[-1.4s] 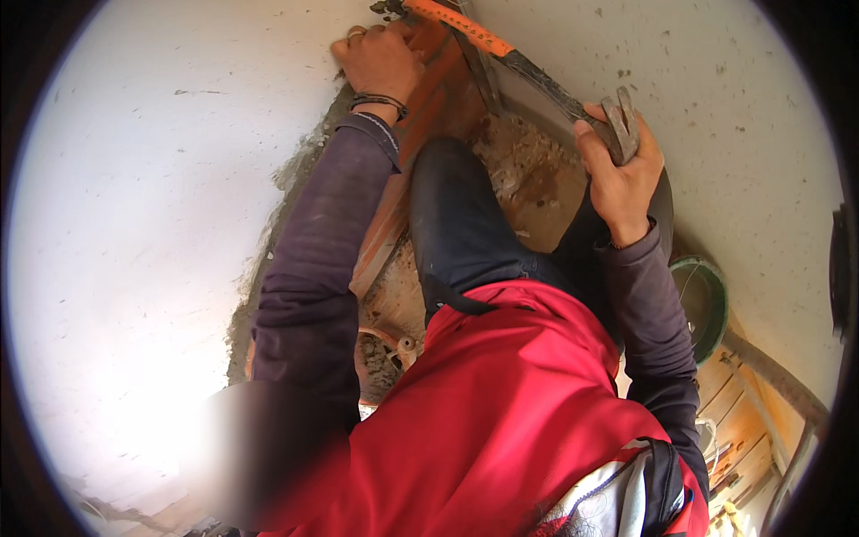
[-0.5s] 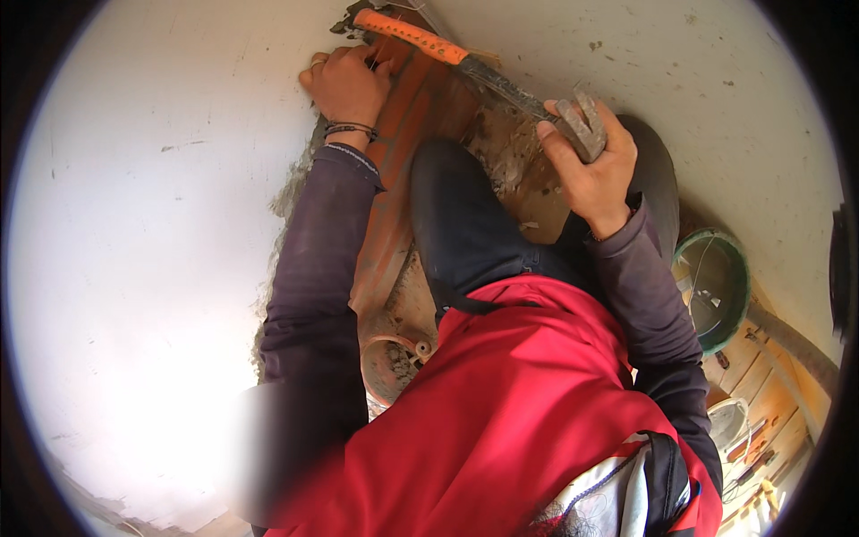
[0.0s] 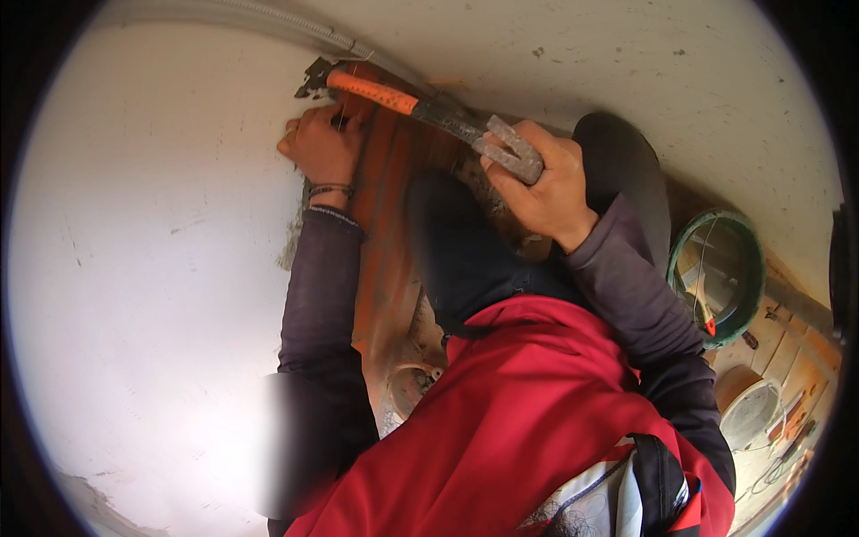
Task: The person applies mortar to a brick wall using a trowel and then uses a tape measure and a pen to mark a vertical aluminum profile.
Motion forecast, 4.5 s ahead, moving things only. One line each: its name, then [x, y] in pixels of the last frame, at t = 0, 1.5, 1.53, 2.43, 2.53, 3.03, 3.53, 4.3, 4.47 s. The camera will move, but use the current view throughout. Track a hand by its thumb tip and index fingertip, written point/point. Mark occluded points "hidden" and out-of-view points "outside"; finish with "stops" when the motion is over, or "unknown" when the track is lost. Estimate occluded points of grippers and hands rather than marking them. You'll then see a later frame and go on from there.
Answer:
claw hammer with orange and black handle: [436, 117] [460, 120] [460, 120] [458, 104] [457, 101] [435, 104] [435, 107] [494, 116] [487, 133]
left hand: [353, 123]/[338, 108] [335, 133]/[322, 124] [336, 132]/[323, 123] [351, 118]/[333, 111] [354, 116]/[336, 110] [357, 112]/[341, 107] [359, 112]/[341, 108] [356, 126]/[331, 112] [359, 124]/[336, 106]
right hand: [489, 164]/[493, 145] [508, 174]/[514, 159] [509, 174]/[514, 158] [533, 148]/[539, 130] [532, 147]/[538, 128] [507, 142]/[513, 119] [509, 139]/[516, 116] [565, 164]/[566, 143] [551, 172]/[552, 154]

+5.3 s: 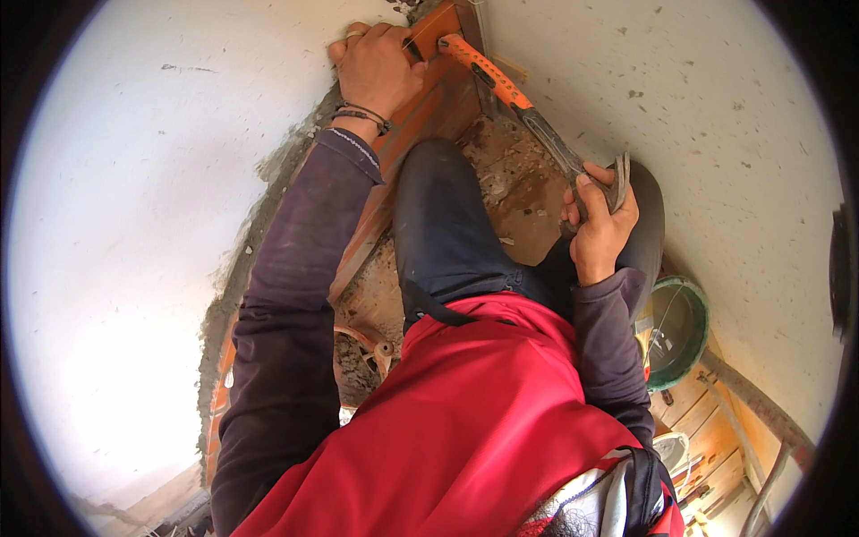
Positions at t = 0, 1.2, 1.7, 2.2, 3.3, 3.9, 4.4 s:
claw hammer with orange and black handle: [536, 124] [540, 88] [541, 92] [576, 160] [551, 215] [538, 208] [538, 208]
left hand: [419, 61]/[408, 31] [418, 50]/[409, 31] [420, 53]/[410, 32] [493, 146]/[487, 128] [415, 256]/[407, 228] [424, 305]/[405, 268] [445, 414]/[406, 383]
right hand: [578, 175]/[581, 164] [593, 154]/[595, 137] [593, 154]/[598, 137] [618, 190]/[622, 179] [585, 242]/[583, 238] [442, 249]/[429, 239] [366, 297]/[375, 287]

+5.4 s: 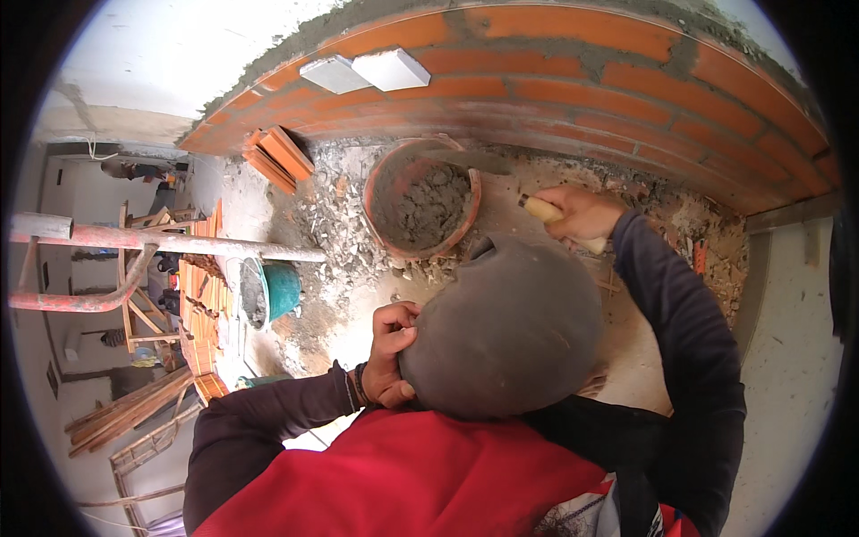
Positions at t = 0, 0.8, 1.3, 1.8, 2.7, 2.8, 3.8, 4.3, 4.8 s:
masonry trowel with wooden handle: [505, 177] [630, 238] [768, 238] [750, 208] [679, 195] [643, 197] [709, 256] [774, 209] [734, 182]
left hand: [411, 393]/[415, 330] [414, 347]/[406, 282] [499, 307]/[500, 259] [580, 303]/[560, 302] [319, 242]/[329, 201] [402, 322]/[404, 294] [437, 407]/[475, 400] [489, 393]/[532, 363] [497, 387]/[535, 357]
right hand: [551, 237]/[530, 211] [634, 293]/[638, 270] [732, 256]/[745, 255] [731, 204]/[741, 209] [637, 221]/[640, 208] [612, 235]/[615, 222] [702, 281]/[690, 276] [775, 238]/[759, 229] [736, 208]/[717, 215]

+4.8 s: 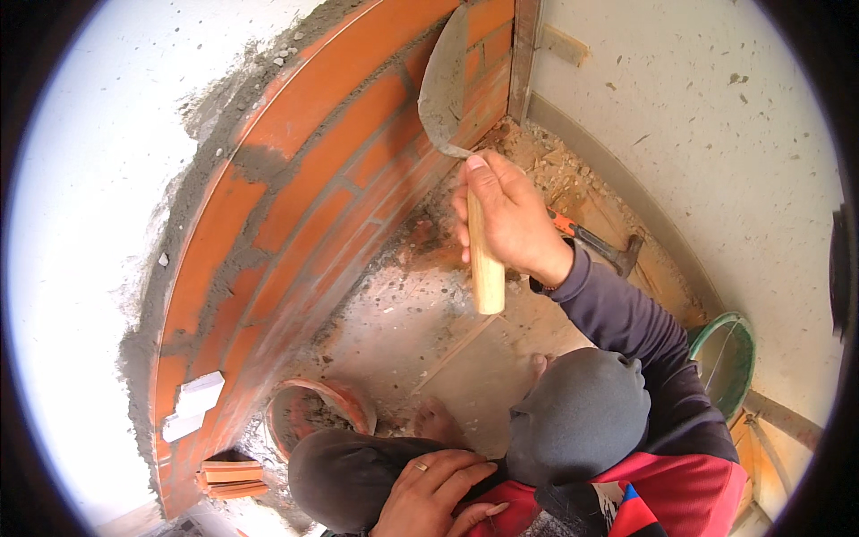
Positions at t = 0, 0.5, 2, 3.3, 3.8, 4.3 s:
masonry trowel with wooden handle: [443, 140] [404, 174] [277, 320] [373, 193] [359, 196] [336, 209]
left hand: [493, 509]/[488, 467] [490, 516]/[477, 473] [472, 530]/[458, 487] [487, 524]/[478, 478] [490, 521]/[479, 477] [496, 524]/[484, 480]
right hand: [469, 156]/[467, 185] [419, 199]/[420, 228] [300, 363]/[311, 352] [387, 246]/[397, 233] [380, 249]/[389, 234] [363, 264]/[374, 249]

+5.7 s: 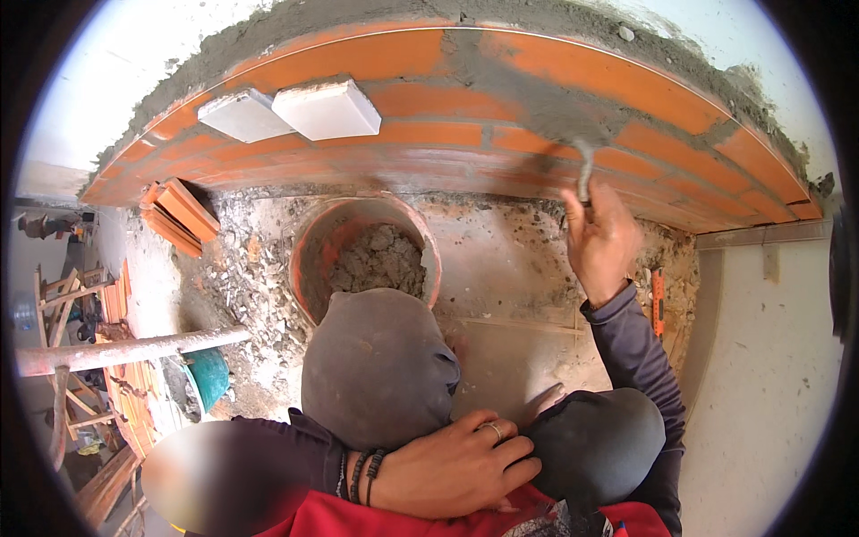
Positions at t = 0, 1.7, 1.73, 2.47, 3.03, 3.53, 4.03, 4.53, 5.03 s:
masonry trowel with wooden handle: [577, 134] [550, 146] [568, 151] [601, 170] [694, 174] [694, 175] [721, 176] [706, 181] [710, 184]
left hand: [504, 508]/[531, 464] [495, 505]/[530, 472] [496, 506]/[530, 472] [510, 507]/[541, 463] [533, 511]/[564, 469] [550, 497]/[577, 475] [549, 501]/[576, 480] [546, 503]/[571, 486] [545, 502]/[569, 485]
right hand: [563, 197]/[585, 192] [541, 205]/[551, 205] [546, 207]/[556, 209] [598, 213]/[603, 222] [686, 227]/[700, 214] [701, 238]/[711, 221] [721, 242]/[734, 224] [713, 241]/[724, 229] [717, 249]/[728, 239]

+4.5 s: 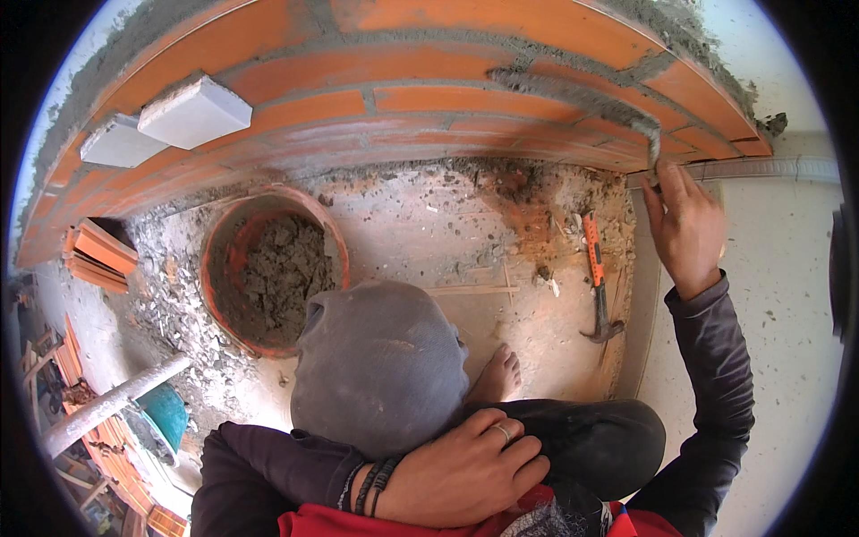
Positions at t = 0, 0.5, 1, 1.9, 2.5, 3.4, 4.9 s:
masonry trowel with wooden handle: [634, 121] [639, 124] [636, 124] [611, 139] [658, 142] [595, 142] [554, 130]
left hand: [512, 482]/[534, 460] [510, 481]/[532, 459] [504, 485]/[529, 462] [504, 497]/[527, 448] [497, 491]/[520, 443] [499, 481]/[520, 429] [481, 469]/[492, 414]
right hand: [647, 183]/[660, 170] [653, 191]/[665, 180] [642, 190]/[656, 184] [614, 195]/[630, 189] [637, 178]/[643, 189] [592, 189]/[597, 197] [551, 166]/[545, 175]

